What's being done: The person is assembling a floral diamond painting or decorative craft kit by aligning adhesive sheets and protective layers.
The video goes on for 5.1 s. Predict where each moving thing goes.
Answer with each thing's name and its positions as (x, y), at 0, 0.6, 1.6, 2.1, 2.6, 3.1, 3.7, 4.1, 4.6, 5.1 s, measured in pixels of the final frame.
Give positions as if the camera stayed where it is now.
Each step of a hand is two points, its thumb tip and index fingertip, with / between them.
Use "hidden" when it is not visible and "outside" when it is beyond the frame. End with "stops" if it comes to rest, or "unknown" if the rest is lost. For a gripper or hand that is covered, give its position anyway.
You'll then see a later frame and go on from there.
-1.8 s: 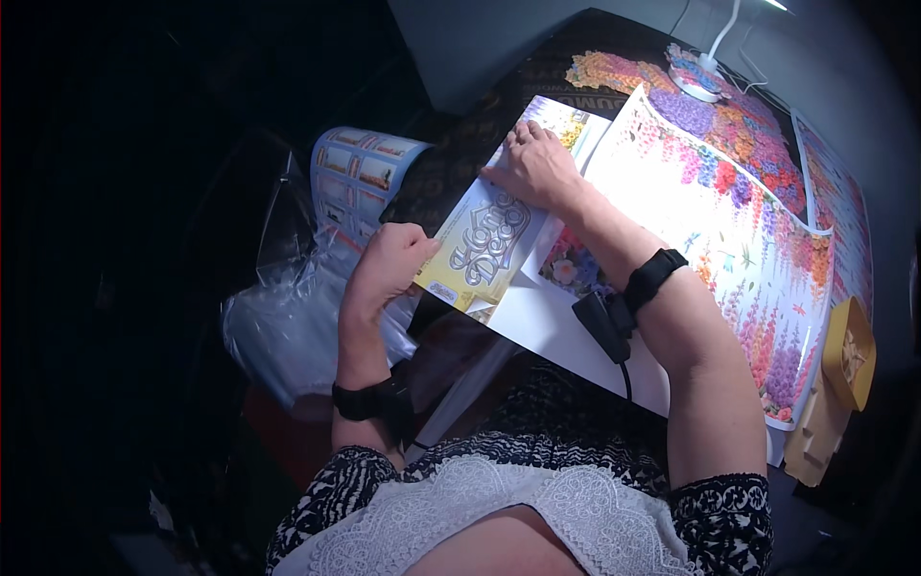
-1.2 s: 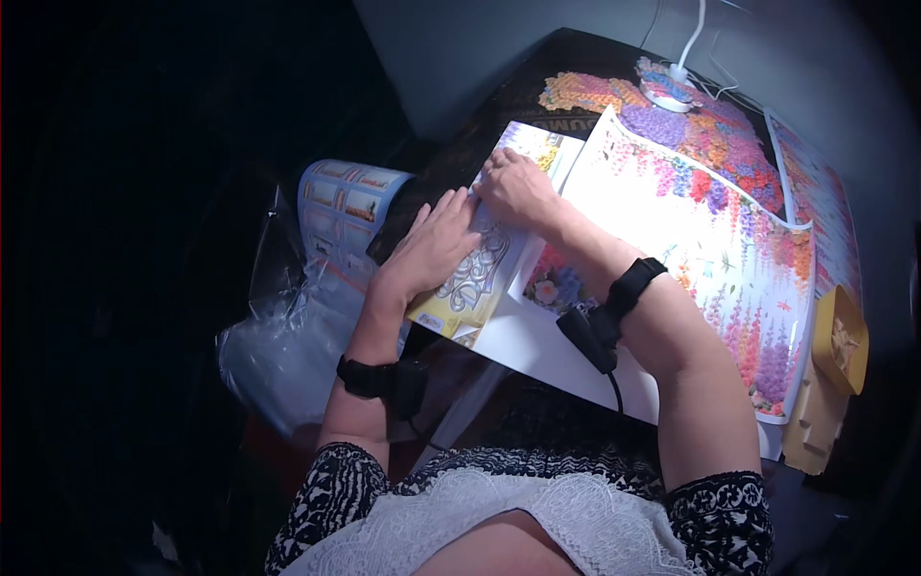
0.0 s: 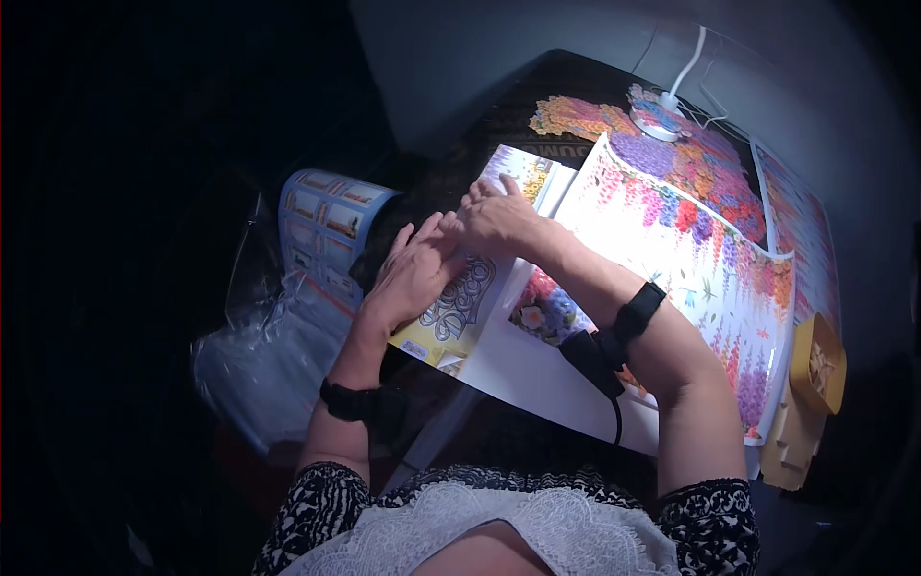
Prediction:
printed backing card with fold-over header flap: (469, 285) (469, 293) (469, 299) (473, 297) (463, 320) (469, 327) (488, 292) (492, 281) (546, 240) (544, 232)
glossy floral sticker sheet: (659, 274) (659, 274) (659, 274) (659, 274) (659, 274) (659, 274) (659, 274) (659, 274) (679, 287) (679, 289)
left hand: (464, 262)/(463, 229) (438, 294)/(438, 265) (404, 316)/(401, 330) (417, 318)/(410, 342) (398, 337)/(391, 354) (376, 341)/(373, 325) (473, 350)/(447, 302) (471, 296)/(463, 267) (560, 258)/(519, 228) (554, 253)/(515, 200)
right hand: (445, 226)/(463, 201) (469, 246)/(458, 230) (471, 255)/(463, 236) (466, 252)/(466, 237) (474, 274)/(483, 241) (668, 465)/(662, 386) (754, 491)/(739, 435) (781, 483)/(760, 430) (824, 421)/(794, 382) (816, 402)/(806, 366)

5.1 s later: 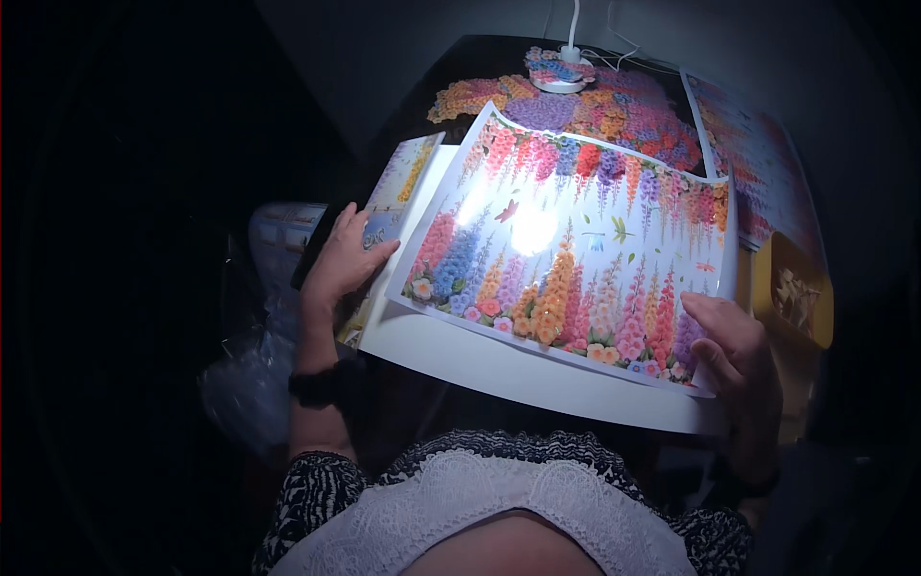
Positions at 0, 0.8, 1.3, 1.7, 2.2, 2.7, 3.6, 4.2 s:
printed backing card with fold-over header flap: (386, 230) (344, 277) (333, 253) (302, 264) (297, 267) (282, 269) (310, 250) (312, 233)
glossy floral sticker sheet: (568, 248) (571, 241) (547, 240) (506, 250) (504, 250) (501, 245) (499, 259) (490, 254)
left hand: (391, 246)/(363, 211) (308, 302)/(317, 281) (278, 270)/(298, 266) (259, 288)/(278, 283) (260, 292)/(281, 290) (257, 337)/(280, 308) (297, 330)/(294, 311) (297, 313)/(299, 297)
right hand: (698, 349)/(692, 304) (444, 351)/(453, 292) (396, 350)/(409, 293) (329, 353)/(344, 297) (324, 319)/(331, 281) (315, 306)/(325, 271) (347, 243)/(356, 217) (343, 231)/(358, 189)

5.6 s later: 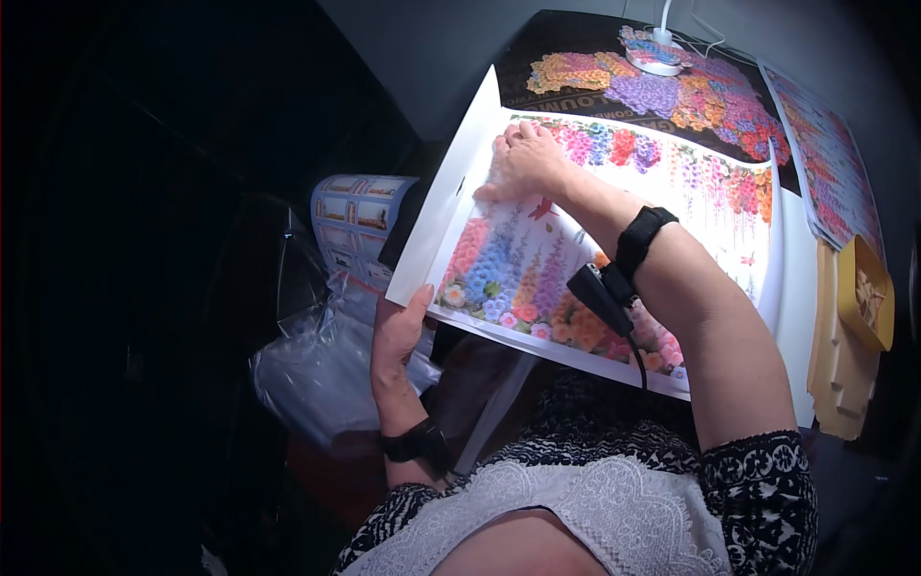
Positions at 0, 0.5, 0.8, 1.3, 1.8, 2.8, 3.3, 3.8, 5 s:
printed backing card with fold-over header flap: (450, 194) (459, 188) (477, 193) (478, 183) (488, 160) (498, 186) (508, 188) (512, 209) (566, 187)
glossy floral sticker sheet: (597, 242) (600, 238) (608, 237) (606, 235) (611, 224) (615, 233) (633, 230) (668, 267) (770, 274)
left hand: (428, 289)/(429, 272) (430, 293)/(427, 271) (455, 308)/(445, 248) (462, 275)/(448, 219) (479, 226)/(470, 181) (459, 188)/(486, 188) (504, 239)/(488, 193) (511, 259)/(494, 223) (541, 208)/(554, 178)
right hand: (483, 193)/(508, 144) (483, 189)/(507, 142) (495, 183)/(510, 141) (484, 183)/(504, 138) (493, 172)/(507, 127) (502, 172)/(508, 132) (566, 122)/(544, 107) (756, 294)/(745, 246) (817, 356)/(826, 328)

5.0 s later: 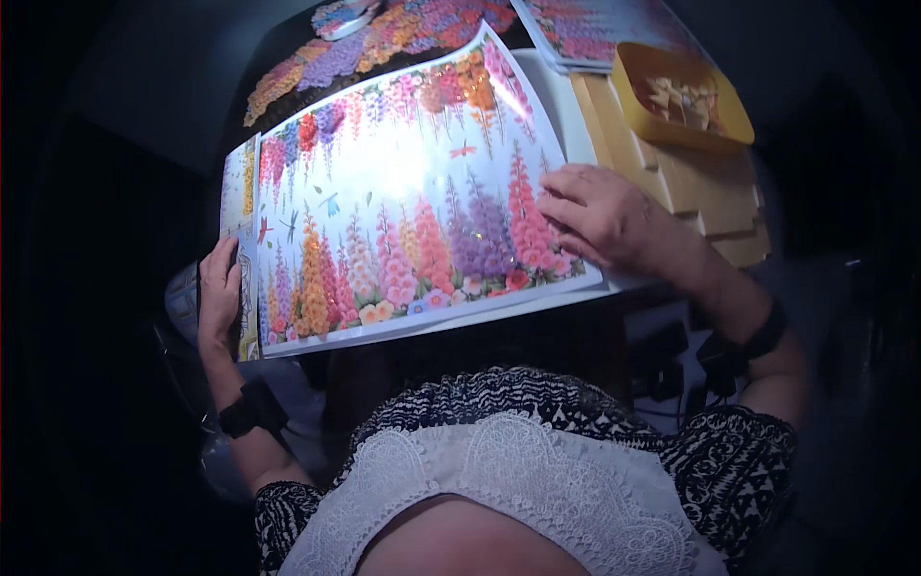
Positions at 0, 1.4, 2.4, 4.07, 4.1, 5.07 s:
printed backing card with fold-over header flap: (245, 238) (201, 289) (205, 313) (214, 332) (213, 333) (190, 333)
glossy floral sticker sheet: (403, 202) (333, 241) (303, 287) (309, 292) (308, 292) (289, 280)
left hand: (233, 268)/(232, 238) (206, 299)/(217, 283) (214, 331)/(218, 308) (218, 339)/(219, 319) (218, 339)/(219, 320) (204, 347)/(204, 331)
right hand: (565, 243)/(549, 205) (546, 325)/(510, 250) (537, 369)/(485, 296) (343, 382)/(321, 351) (342, 382)/(320, 353) (307, 389)/(285, 357)

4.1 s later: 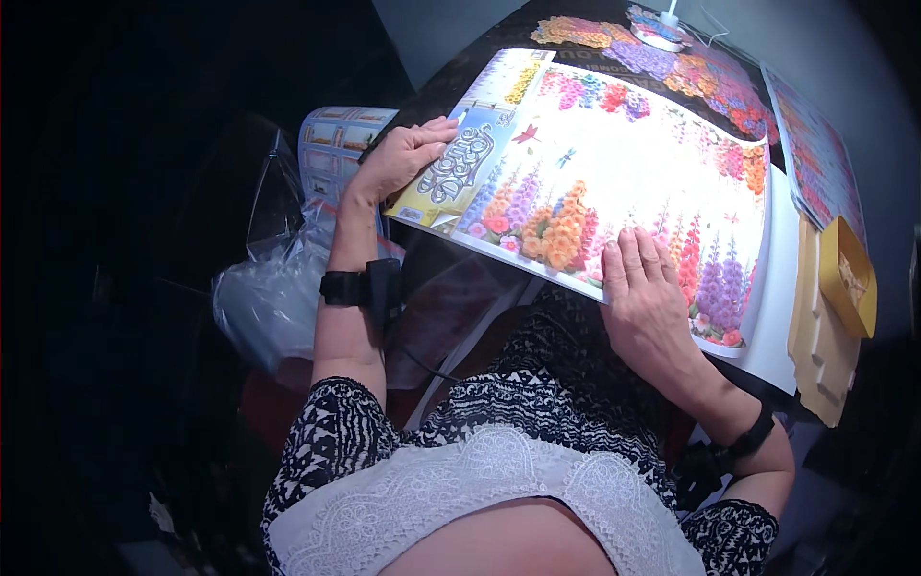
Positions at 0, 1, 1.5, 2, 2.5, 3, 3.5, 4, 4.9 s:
printed backing card with fold-over header flap: (475, 132) (465, 105) (490, 88) (469, 126) (392, 124) (388, 101) (398, 134) (419, 116) (403, 133)
glossy floral sticker sheet: (612, 187) (625, 159) (668, 165) (628, 183) (567, 188) (565, 181) (590, 198) (587, 208) (572, 214)
left hand: (444, 148)/(458, 132) (422, 139)/(439, 126) (437, 129)/(441, 96) (432, 159)/(438, 124) (379, 152)/(389, 124) (394, 120)/(402, 101) (403, 129)/(409, 113) (405, 127)/(410, 114) (386, 128)/(394, 123)
right hand: (619, 290)/(618, 247) (633, 268)/(634, 221) (675, 276)/(675, 225) (727, 294)/(744, 222) (723, 309)/(737, 292) (729, 281)/(745, 280) (723, 198)/(727, 196) (720, 119)/(716, 118) (675, 115)/(675, 116)

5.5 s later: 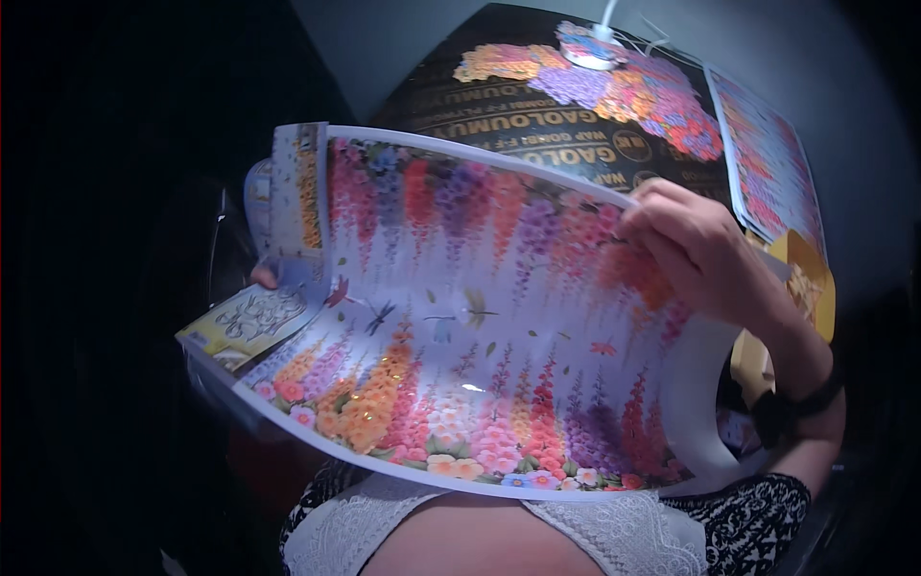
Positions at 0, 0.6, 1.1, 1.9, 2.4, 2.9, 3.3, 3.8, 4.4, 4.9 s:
printed backing card with fold-over header flap: (295, 274) (306, 228) (396, 317) (367, 374) (417, 371) (525, 248) (592, 220) (652, 254) (721, 300) (812, 349)
glossy floral sticker sheet: (475, 324) (475, 314) (485, 280) (419, 288) (383, 292) hidden hidden hidden (785, 149) (872, 266)
clear plastic bag with red seal strip: hidden hidden hidden (238, 405) (238, 405) (243, 385) (238, 381) (223, 396) (122, 347) (282, 531)
left hand: (286, 248)/(296, 236) (275, 269)/(291, 261) (280, 262)/(294, 257) (239, 335)/(255, 305) (314, 341)/(318, 336) (332, 335)/(326, 330) (298, 319)/(307, 312) (251, 298)/(235, 297) (292, 116)/(202, 98) (674, 149)/(645, 57)
right hand: (643, 241)/(640, 238) (610, 439)/(621, 310) (590, 444)/(615, 348) (538, 428)/(547, 417) (576, 430)/(581, 419) (728, 393)/(732, 374) (764, 390)/(770, 376) unknown

